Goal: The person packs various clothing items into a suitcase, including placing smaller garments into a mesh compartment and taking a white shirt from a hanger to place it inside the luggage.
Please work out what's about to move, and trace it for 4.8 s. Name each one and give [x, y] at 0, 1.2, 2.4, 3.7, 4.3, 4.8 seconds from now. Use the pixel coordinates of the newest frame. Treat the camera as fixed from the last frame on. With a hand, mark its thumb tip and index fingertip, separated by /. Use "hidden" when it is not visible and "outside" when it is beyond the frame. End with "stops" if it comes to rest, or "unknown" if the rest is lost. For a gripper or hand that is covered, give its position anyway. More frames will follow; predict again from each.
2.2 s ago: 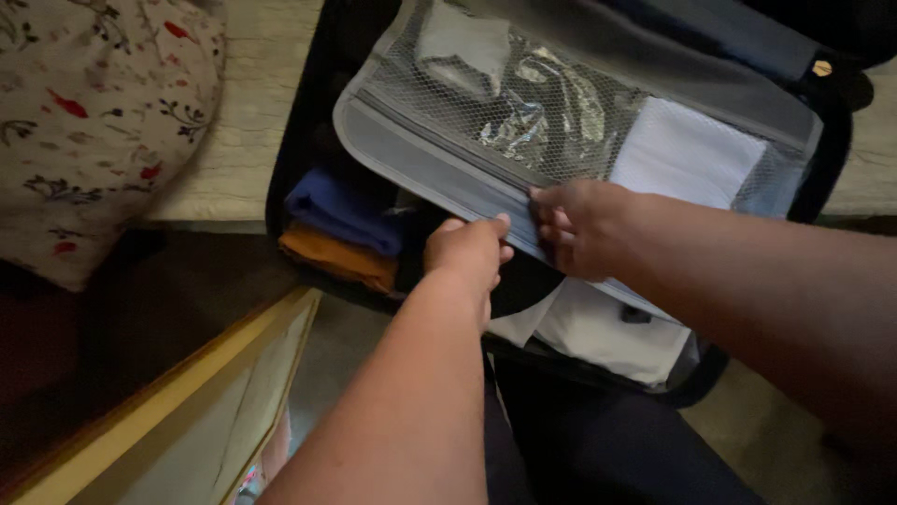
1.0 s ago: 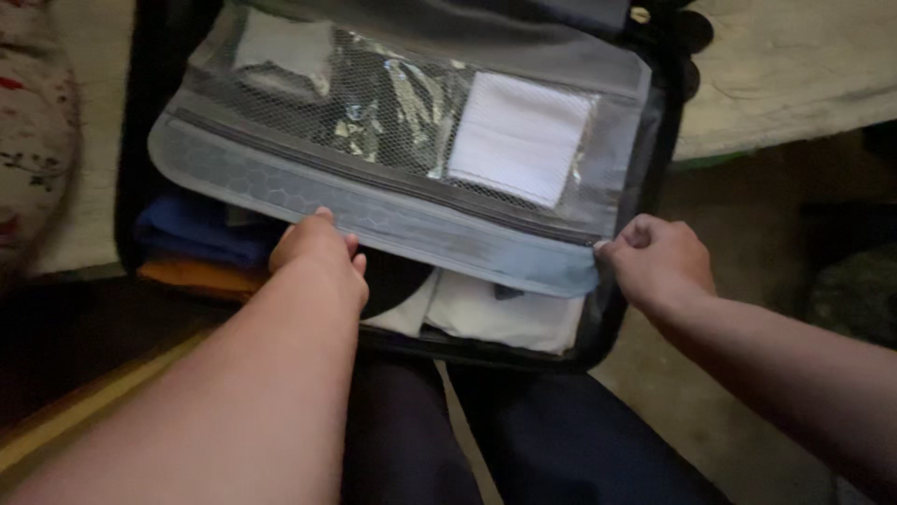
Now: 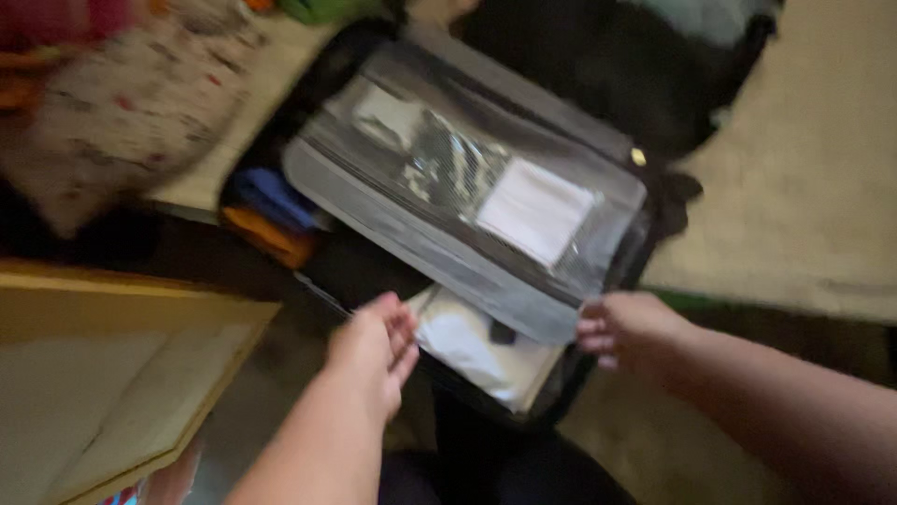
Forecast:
right hand: [594, 301]/[583, 311] outside outside unknown

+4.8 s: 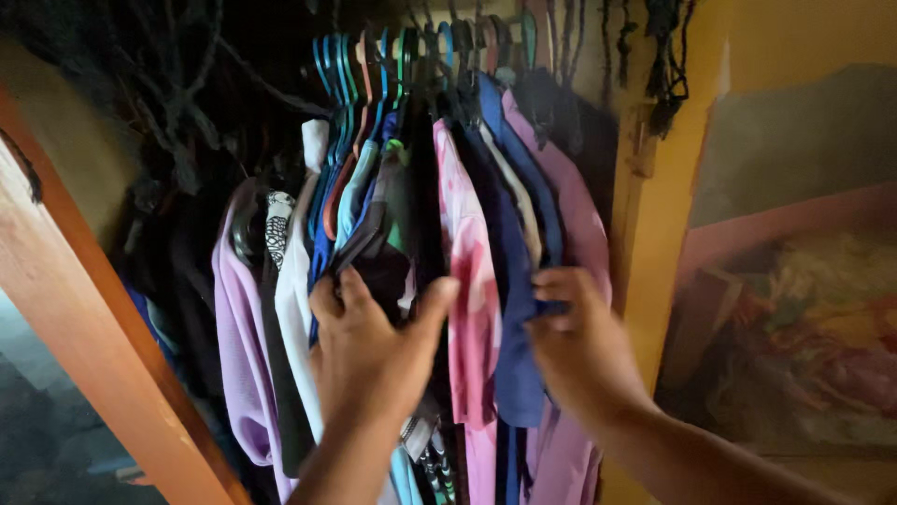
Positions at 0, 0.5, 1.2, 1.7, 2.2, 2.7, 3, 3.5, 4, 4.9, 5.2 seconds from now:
mauve pink long-sleeved shirt: [577, 252] [577, 252] [577, 252] [519, 269] [447, 300] [429, 317] [434, 321] [433, 332] [441, 332] [571, 259] [571, 259]
lavender blouse: [245, 330] [245, 330] [245, 330] [245, 330] [245, 330] [245, 330] [245, 330] [245, 330] [245, 330] [307, 348] [297, 306]
pink and white tie-dye shirt: [469, 281] [380, 233] [385, 240] [385, 241] [389, 251] [394, 254] [399, 250] [401, 253] [410, 255] [543, 250] [543, 250]
slate blue shirt: [521, 281] [531, 244] [451, 256] [443, 298] [426, 287] [454, 136] [457, 130] [455, 135] [459, 137] [472, 149] [472, 149]
dark T-shirt with green graphic: [378, 238] [366, 219] [374, 220] [376, 221] [376, 212] [391, 204] [397, 196] [398, 200] [404, 202] [508, 235] [508, 235]
left hand: [444, 290]/[339, 270] [361, 284]/[347, 291] [421, 315]/[368, 287] [398, 307]/[366, 296] [448, 330]/[375, 279] [418, 294]/[386, 278] [408, 288]/[393, 283] [404, 299]/[407, 304] [413, 303]/[414, 324] [281, 375]/[252, 345] [367, 359]/[351, 341]
right hand: [547, 316]/[556, 275] [522, 333]/[514, 299] [422, 339]/[405, 300] [526, 296]/[589, 220] [469, 321]/[476, 323] [453, 455]/[433, 387] [463, 433]/[423, 367] [511, 383]/[489, 333] [520, 375]/[505, 332] [362, 337]/[310, 296] [439, 330]/[347, 271]

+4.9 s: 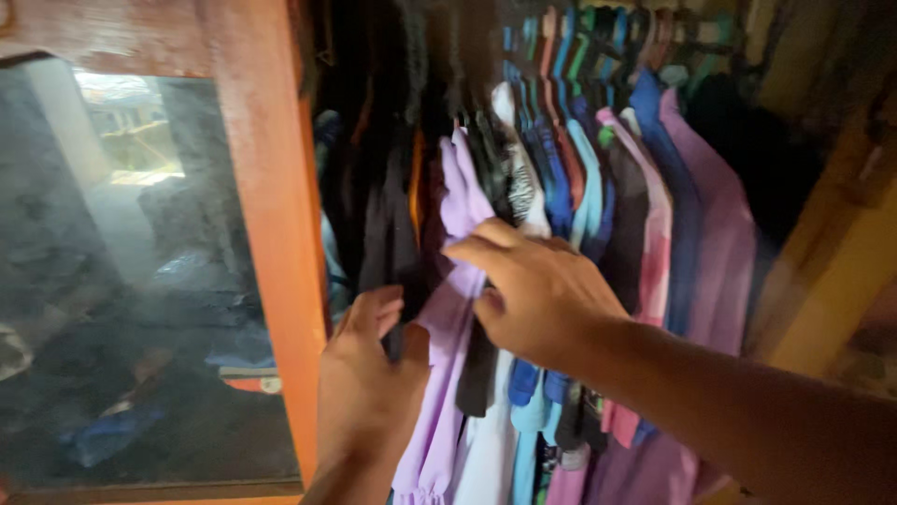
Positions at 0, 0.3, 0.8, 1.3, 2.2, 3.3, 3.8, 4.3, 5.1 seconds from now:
white collared shirt: [498, 407] [498, 407] [588, 356] [570, 314] [541, 312] [529, 295] [535, 301] [558, 287] [587, 397]
black plastic hanger: hidden hidden hidden hidden hidden [507, 122] [509, 140] [560, 80] [566, 136]
lavender blouse: [448, 302] [446, 258] [384, 248] [386, 241] [384, 254] [432, 323] stops
white shirt with black print: [521, 189] [521, 189] [543, 281] [512, 267] [461, 269] [500, 169] stops
plain black shirt: [479, 358] [479, 358] [441, 293] [447, 280] [417, 244] [489, 316] stops
left hand: [414, 322]/[391, 287] [496, 327]/[479, 305] [416, 344]/[399, 273] [427, 349]/[431, 304] [463, 316]/[413, 257] [488, 204]/[507, 245] [510, 168]/[534, 215] [506, 154]/[557, 224] [572, 314]/[560, 320]
right hand: [495, 304]/[450, 253] [588, 314]/[510, 232] [643, 302]/[602, 232] [643, 315]/[601, 265] [641, 343]/[580, 254] [518, 153]/[531, 136] [520, 160]/[527, 175] [545, 128]/[550, 135] [613, 258]/[611, 256]

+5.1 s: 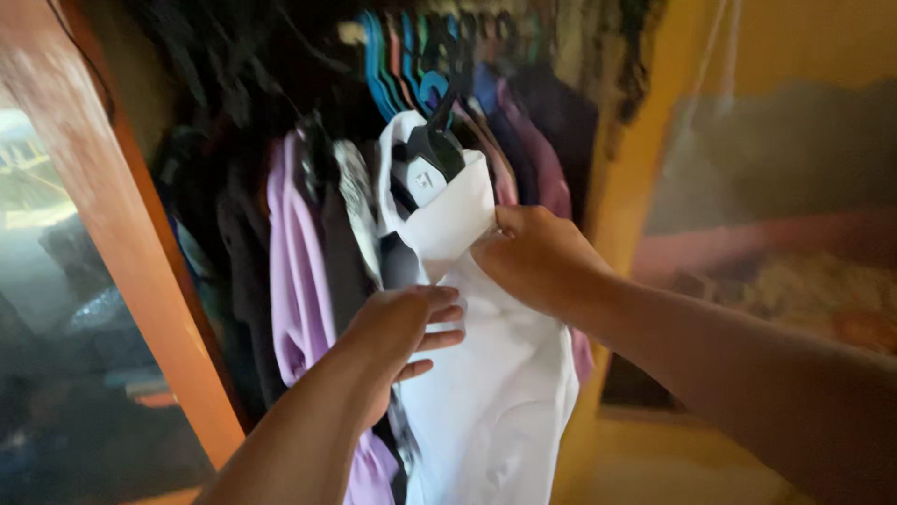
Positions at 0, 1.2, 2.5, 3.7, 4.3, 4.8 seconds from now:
white collared shirt: [484, 365] outside outside hidden hidden hidden
black plastic hanger: [436, 144] outside outside hidden hidden hidden
left hand: [454, 295]/[454, 303] outside unknown
right hand: [486, 244]/[491, 242] outside unknown

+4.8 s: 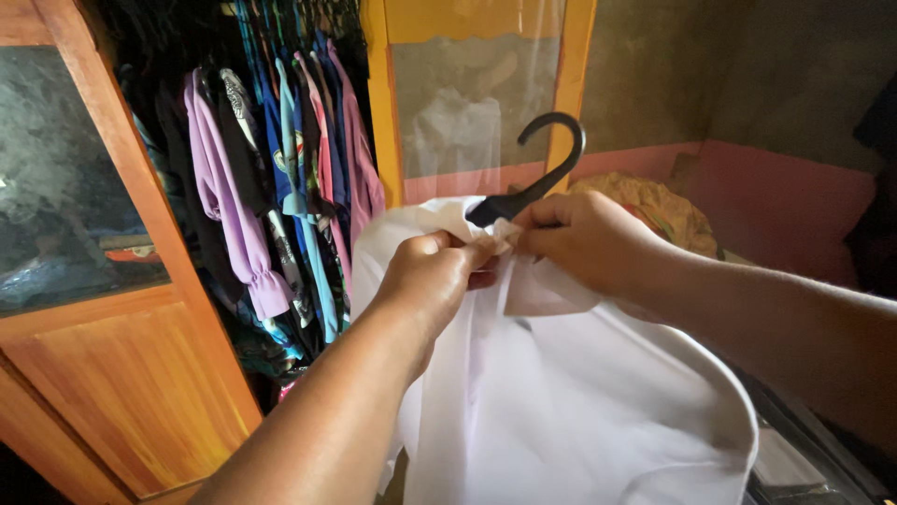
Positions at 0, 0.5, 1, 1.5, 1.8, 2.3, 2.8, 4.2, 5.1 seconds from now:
white collared shirt: [554, 393] [541, 398] [516, 410] [465, 424] [470, 418] [457, 417] [434, 409] [461, 380] [411, 410]
black plastic hanger: [502, 208] [506, 217] [462, 278] [460, 263] [478, 259] [464, 304] [468, 287] [545, 285] [473, 263]
left hand: [498, 244]/[499, 256] [350, 273]/[361, 283] [373, 231]/[342, 253] [353, 238]/[291, 239] [347, 256]/[322, 251] [330, 255]/[300, 264] [320, 243]/[277, 245] [338, 237]/[342, 243] [408, 247]/[421, 267]
right hand: [518, 246]/[509, 254] [510, 238]/[507, 233] [468, 298]/[436, 266] [497, 252]/[459, 219] [507, 241]/[481, 193] [473, 298]/[425, 246] [502, 234]/[567, 149] [625, 263]/[609, 263] [542, 208]/[526, 212]

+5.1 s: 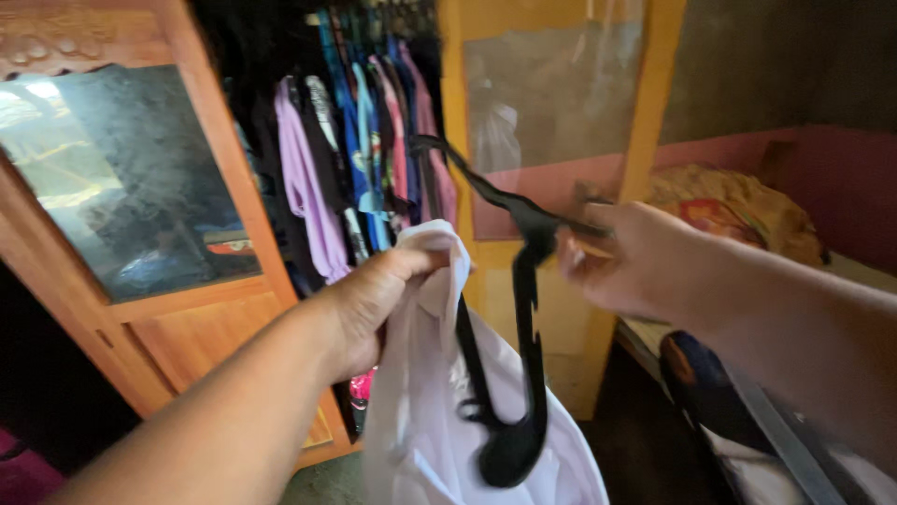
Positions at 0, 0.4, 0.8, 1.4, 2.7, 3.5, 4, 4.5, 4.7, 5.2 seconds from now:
white collared shirt: [455, 414] [394, 344] [302, 277] [281, 237] [337, 150] [338, 190] [342, 247] [387, 310] [445, 326] [671, 391]
black plastic hanger: [521, 267] [389, 169] [365, 136] [349, 124] [371, 89] hidden hidden hidden hidden hidden
left hand: [452, 252]/[465, 272] [345, 216]/[369, 210] [279, 164]/[297, 170] [271, 139]/[289, 154] [325, 117]/[331, 128] [315, 122]/[324, 133] [284, 130]/[307, 136] [304, 239]/[292, 245] [372, 222]/[377, 246] [530, 245]/[529, 237]
right hand: [594, 209]/[577, 213] [406, 231]/[413, 249] [373, 170]/[374, 182] [358, 137]/[365, 153] [355, 74]/[353, 78] [372, 93]/[374, 79] [400, 260]/[422, 269] [505, 211]/[501, 226] [569, 231]/[560, 245] outside

